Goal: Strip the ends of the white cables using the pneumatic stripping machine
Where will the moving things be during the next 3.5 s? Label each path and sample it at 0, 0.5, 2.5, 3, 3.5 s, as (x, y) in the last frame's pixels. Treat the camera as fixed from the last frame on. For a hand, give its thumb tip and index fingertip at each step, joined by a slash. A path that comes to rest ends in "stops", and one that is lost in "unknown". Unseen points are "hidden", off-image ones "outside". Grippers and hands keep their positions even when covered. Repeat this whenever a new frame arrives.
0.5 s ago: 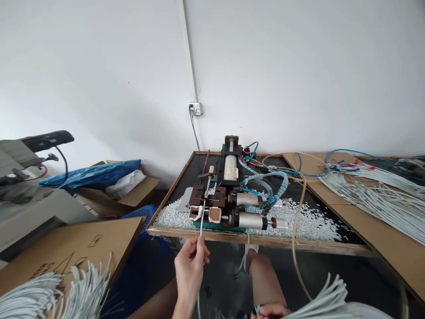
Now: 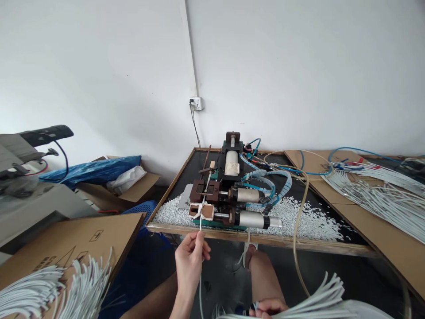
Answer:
single white cable: (201, 229) (196, 247) hidden hidden hidden
left hand: (205, 230)/(205, 240) (204, 256)/(207, 254) (207, 247)/(209, 252) (209, 245)/(212, 254) (206, 241)/(206, 236)

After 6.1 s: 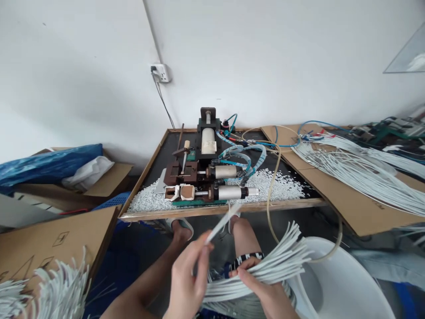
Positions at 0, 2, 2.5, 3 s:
bundle of white cables: (259, 275) hidden (272, 287) (306, 302)
single white cable: (211, 237) (186, 226) (232, 234) (228, 229)
left hand: (206, 245)/(209, 231) (184, 212)/(188, 218) (227, 238)/(232, 237) (228, 246)/(225, 238)

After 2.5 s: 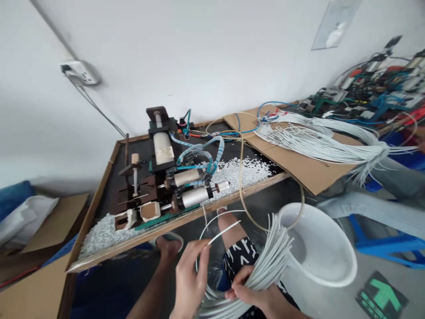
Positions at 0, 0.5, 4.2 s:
bundle of white cables: (256, 282) (286, 280) (242, 277)
single white cable: (211, 242) (214, 232) hidden
left hand: (206, 249)/(212, 244) (217, 249)/(213, 241) (159, 259)/(169, 261)
right hand: (236, 288)/(234, 289) (267, 298)/(264, 297) (219, 268)/(216, 284)

